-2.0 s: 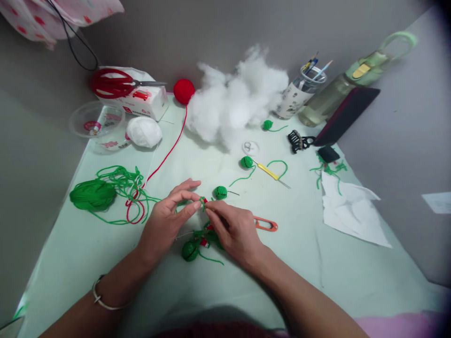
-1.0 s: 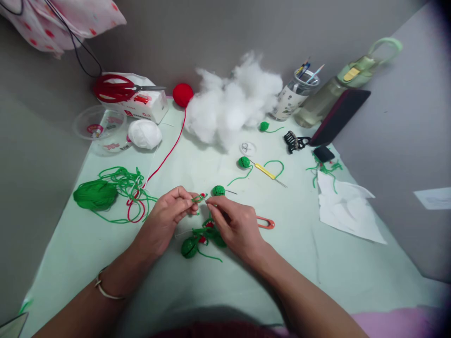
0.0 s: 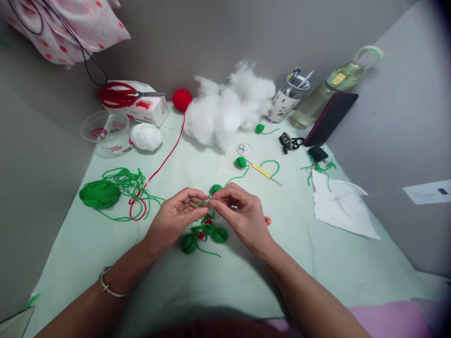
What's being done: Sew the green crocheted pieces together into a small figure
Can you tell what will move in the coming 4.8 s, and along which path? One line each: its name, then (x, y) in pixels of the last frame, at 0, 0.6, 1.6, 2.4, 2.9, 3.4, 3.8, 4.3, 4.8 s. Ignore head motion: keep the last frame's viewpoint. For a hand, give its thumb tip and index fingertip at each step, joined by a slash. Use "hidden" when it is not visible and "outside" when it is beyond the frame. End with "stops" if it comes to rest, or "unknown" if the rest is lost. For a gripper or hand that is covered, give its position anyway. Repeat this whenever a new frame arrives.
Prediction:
green, red and white crocheted figure: (204, 229) (203, 228) (201, 207) (204, 203) (201, 208) (202, 206) (201, 205) (201, 206) (205, 207)
left hand: (210, 208)/(207, 200) (200, 197)/(201, 201) (200, 199)/(194, 209) (203, 200)/(207, 203) (204, 201)/(207, 215) (203, 200)/(205, 210) (201, 200)/(203, 208) (200, 196)/(203, 209) (207, 207)/(206, 214)
right hand: (211, 202)/(212, 206) (215, 200)/(218, 205) (218, 193)/(219, 192) (226, 188)/(225, 190) (221, 194)/(219, 195) (220, 194)/(218, 194) (217, 194)/(217, 194) (219, 191)/(221, 193) (221, 190)/(222, 193)

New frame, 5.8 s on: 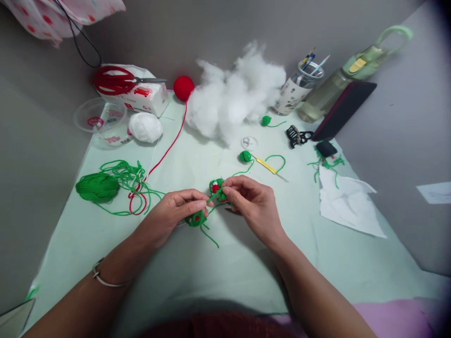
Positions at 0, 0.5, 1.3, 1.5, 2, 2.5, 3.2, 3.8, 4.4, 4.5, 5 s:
green, red and white crocheted figure: (206, 205) (205, 205) (208, 209) (207, 207) (207, 206) (201, 206) (180, 189) (189, 193) (205, 201) stops
metal sewing needle: hidden hidden hidden hidden hidden (227, 178) (262, 160) (234, 184) (218, 193) (216, 193) (214, 195)
left hand: (208, 202)/(210, 206) (207, 202)/(207, 209) (209, 204)/(207, 206) (208, 203)/(208, 204) (205, 201)/(202, 205) (198, 196)/(192, 201) (177, 177)/(176, 175) (186, 180)/(187, 189) (204, 197)/(199, 205) (203, 196)/(200, 204) (204, 197)/(204, 204)
right hand: (223, 189)/(224, 191) (223, 189)/(223, 192) (220, 190)/(220, 192) (221, 190)/(221, 191) (222, 189)/(222, 191) (226, 183)/(228, 187) (266, 163)/(266, 168) (237, 178)/(240, 185) (222, 189)/(223, 191) (219, 192)/(222, 195) (216, 193)/(216, 195)

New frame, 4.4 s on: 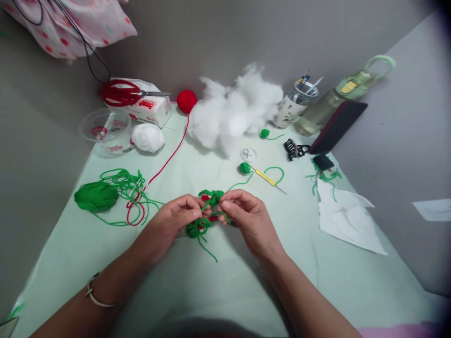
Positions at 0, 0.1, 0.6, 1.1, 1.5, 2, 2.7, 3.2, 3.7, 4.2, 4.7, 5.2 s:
green, red and white crocheted figure: (204, 214) (204, 214) (204, 218) (204, 221) (204, 221) (204, 223) (202, 232) (202, 233) (200, 227) (197, 239) (198, 235) (199, 236)
metal sewing needle: (218, 207) (216, 207) (213, 208) (212, 208) (212, 209) (210, 211) (210, 214) (208, 217) (205, 219) (219, 233) (208, 231) (211, 222)
left hand: (203, 209)/(198, 218) (202, 209)/(199, 217) (203, 209)/(203, 217) (203, 211)/(203, 220) (204, 212)/(203, 221) (205, 213)/(203, 221) (207, 213)/(204, 221) (207, 212)/(203, 220) (205, 212)/(200, 219) (209, 224)/(205, 232) (205, 215)/(203, 226) (210, 221)/(205, 230)
right hand: (222, 203)/(223, 204) (218, 206)/(222, 209) (215, 206)/(216, 207) (214, 207)/(215, 208) (213, 207)/(215, 210) (213, 209)/(213, 212) (211, 210)/(214, 212) (209, 216)/(215, 217) (207, 216)/(209, 223) (215, 212)/(207, 199) (210, 217)/(200, 210) (209, 218)/(212, 224)

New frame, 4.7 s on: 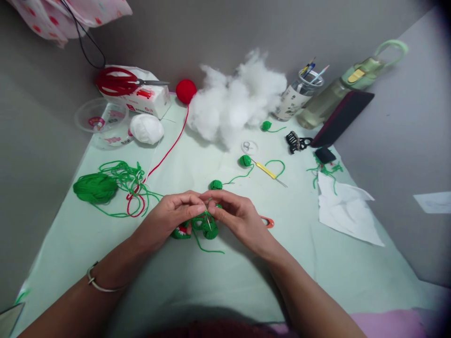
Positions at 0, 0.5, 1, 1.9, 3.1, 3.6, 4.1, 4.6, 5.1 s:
green, red and white crocheted figure: (199, 225) (199, 226) (197, 227) (199, 213) (198, 208) (198, 204) stops
metal sewing needle: (209, 222) (211, 213) (213, 204) (218, 195) (213, 197) (208, 201) (202, 203) stops
left hand: (206, 206)/(203, 217) (210, 212)/(205, 221) (210, 211)/(205, 217) (206, 204)/(203, 202) (202, 195)/(201, 194) (201, 195)/(194, 191) stops
right hand: (210, 208)/(200, 202) (209, 209)/(213, 215) (225, 191)/(225, 198) (228, 191)/(225, 188) (224, 199)/(216, 199) (216, 205)/(210, 207) (205, 210)/(202, 208) stops

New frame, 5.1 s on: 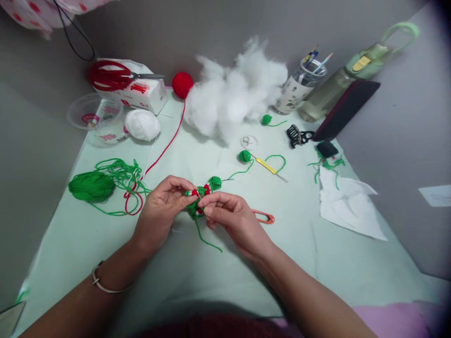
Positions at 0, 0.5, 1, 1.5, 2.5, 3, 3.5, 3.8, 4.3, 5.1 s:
green, red and white crocheted figure: (197, 199) (197, 199) (201, 202) (205, 213) (203, 214) (203, 216) (202, 221) (202, 225) (205, 225) (211, 219)
metal sewing needle: (200, 197) (200, 198) (204, 196) (211, 195) (211, 195) (208, 199) (205, 199) (207, 201) (211, 200) (218, 195)
left hand: (198, 195)/(190, 190) (197, 194)/(189, 190) (204, 201)/(196, 196) (209, 204)/(206, 200) (207, 202)/(205, 201) (212, 203)/(206, 202) (209, 202)/(207, 208) (207, 207)/(202, 216) (210, 206)/(204, 216) (219, 210)/(216, 208)
right hand: (204, 211)/(199, 207) (203, 211)/(198, 208) (205, 203)/(208, 205) (211, 198)/(211, 201) (212, 192)/(215, 197) (209, 195)/(213, 200) (208, 196)/(212, 204) (208, 195)/(214, 203) (212, 192)/(217, 200) (223, 183)/(221, 190)

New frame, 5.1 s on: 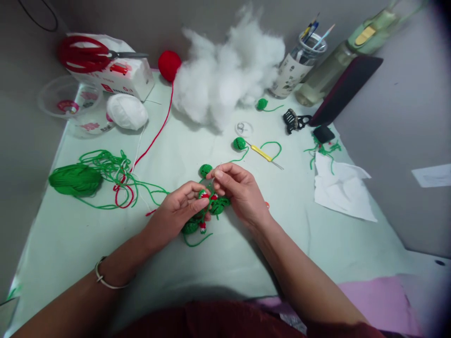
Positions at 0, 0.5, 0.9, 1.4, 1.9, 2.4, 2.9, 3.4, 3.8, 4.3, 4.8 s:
green, red and white crocheted figure: (204, 208) (200, 210) (197, 213) (198, 210) (199, 202) (195, 196) (194, 196) (195, 197) (194, 197) (194, 202) (198, 209)
metal sewing needle: (210, 183) (204, 185) (202, 189) (214, 170) (220, 163) (202, 183) (202, 184) (204, 187) (203, 189) (193, 182) (211, 183)
left hand: (212, 199)/(210, 197) (206, 194)/(203, 193) (199, 189)/(196, 197) (208, 198)/(207, 199) (202, 190)/(205, 190) (196, 183)/(193, 184) (194, 181)/(192, 182) (196, 185)/(196, 185) (198, 188)/(190, 187) (202, 192)/(198, 193) (209, 200)/(204, 210)
right hand: (215, 171)/(214, 178) (206, 179)/(210, 187) (206, 181)/(208, 188) (216, 171)/(218, 181) (221, 170)/(220, 174) (218, 184)/(207, 187) (219, 186)/(209, 194) (216, 188)/(208, 197) (205, 190)/(203, 194) (205, 189)/(199, 186) (208, 184)/(211, 190)

